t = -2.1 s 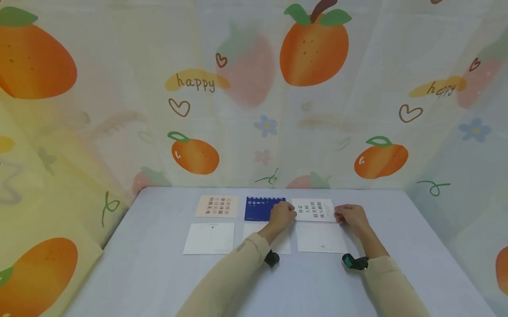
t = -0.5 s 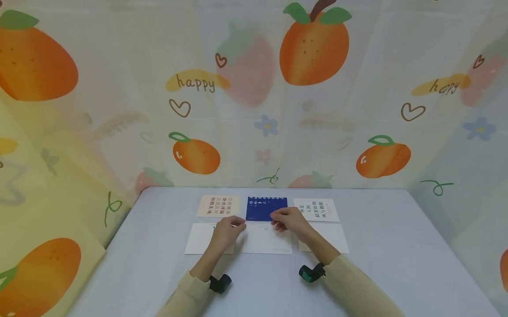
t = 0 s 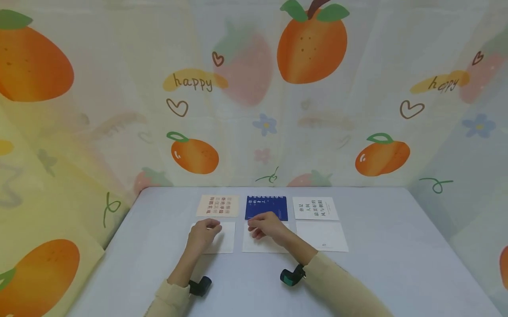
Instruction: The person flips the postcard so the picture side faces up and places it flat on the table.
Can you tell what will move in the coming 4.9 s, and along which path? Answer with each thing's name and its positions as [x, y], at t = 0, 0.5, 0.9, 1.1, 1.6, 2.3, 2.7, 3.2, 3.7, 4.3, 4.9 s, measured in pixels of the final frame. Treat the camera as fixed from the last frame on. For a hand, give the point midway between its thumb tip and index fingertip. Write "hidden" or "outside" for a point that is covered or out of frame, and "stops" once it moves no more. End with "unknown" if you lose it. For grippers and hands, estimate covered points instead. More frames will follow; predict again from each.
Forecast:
blue postcard with large white characters and white back: [213, 238] [213, 238] [213, 238] [211, 237] [211, 236] [210, 237] [209, 236] [210, 231] [210, 225] stops
left hand: [215, 226] [191, 230] [186, 236] [186, 234] [184, 234] [183, 237] [181, 236] [180, 230] [181, 225] stops
right hand: [243, 224] [229, 233] [227, 234] [227, 232] [228, 237] [228, 239] [228, 236] [230, 228] [231, 223] stops

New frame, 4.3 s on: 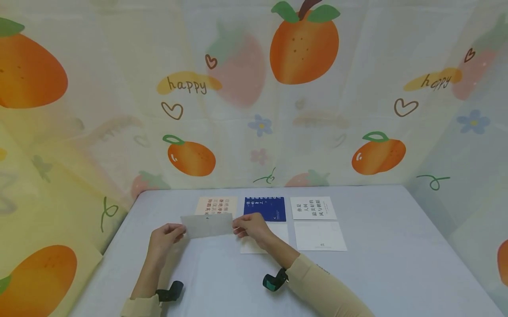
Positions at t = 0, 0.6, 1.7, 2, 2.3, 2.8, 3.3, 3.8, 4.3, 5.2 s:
blue postcard with large white characters and white back: [207, 225] [207, 226] [208, 232] [208, 231] [208, 234] [207, 234] stops
left hand: [180, 227] [178, 227] [177, 228] [177, 229] [180, 232] [180, 233] [183, 236] [181, 237] [193, 230] [231, 234]
right hand: [229, 223] [229, 222] [228, 227] [228, 229] [228, 230] [228, 230] [228, 234] [230, 232] [244, 226] [281, 228]

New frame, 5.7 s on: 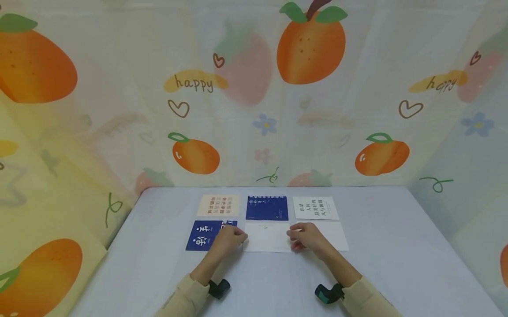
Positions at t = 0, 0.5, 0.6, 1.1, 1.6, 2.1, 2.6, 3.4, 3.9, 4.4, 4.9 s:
red postcard with white back: [268, 237] [268, 237] [268, 237] [268, 235] [268, 235] [267, 234] [267, 234] [268, 226] stops
left hand: [241, 236] [241, 235] [241, 234] [241, 234] [241, 235] [240, 236] [239, 235] [239, 225] stops
right hand: [283, 231] [283, 231] [284, 230] [284, 231] [284, 235] [285, 234] [285, 233] [287, 226] [287, 223] stops

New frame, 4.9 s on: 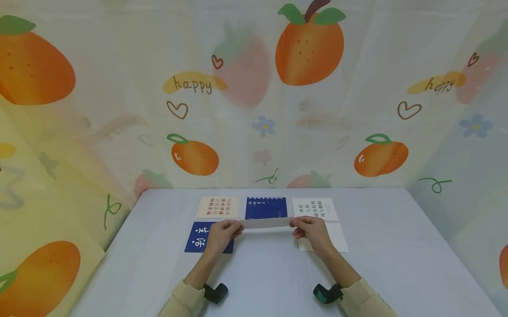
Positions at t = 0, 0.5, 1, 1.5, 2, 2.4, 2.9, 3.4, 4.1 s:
red postcard with white back: [266, 225] [266, 226] [266, 229] [266, 230] [264, 233] [265, 236] stops
left hand: [236, 223] [236, 224] [237, 225] [237, 226] [237, 230] [238, 234] [239, 235] [243, 233] [274, 234]
right hand: [287, 221] [287, 222] [285, 224] [285, 226] [284, 230] [283, 233] [282, 234] [285, 233] [308, 231]

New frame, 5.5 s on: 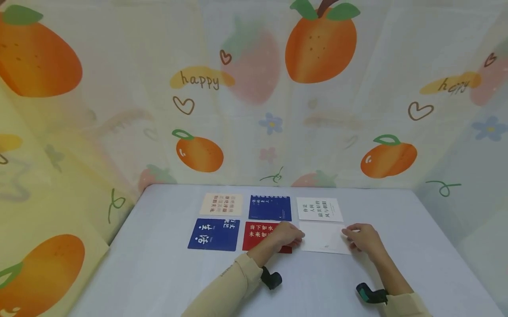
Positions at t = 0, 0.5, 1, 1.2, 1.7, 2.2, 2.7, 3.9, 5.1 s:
cream postcard with red text and white back: [325, 238] [324, 239] [324, 238] [324, 237] [324, 238] [324, 237] [324, 234] [324, 225] [326, 231]
left hand: [299, 237] [296, 235] [298, 236] [297, 236] [297, 236] [295, 238] [295, 234] [294, 226] [297, 224]

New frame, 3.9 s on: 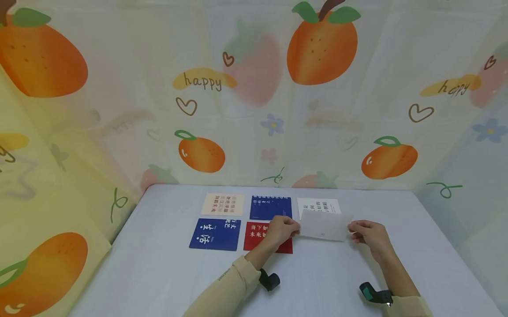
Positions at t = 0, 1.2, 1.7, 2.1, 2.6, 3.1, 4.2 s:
cream postcard with red text and white back: [325, 225] [327, 231] [326, 232] [325, 233] [326, 236] stops
right hand: [343, 225] [342, 227] [343, 230] [344, 233] [345, 236] stops

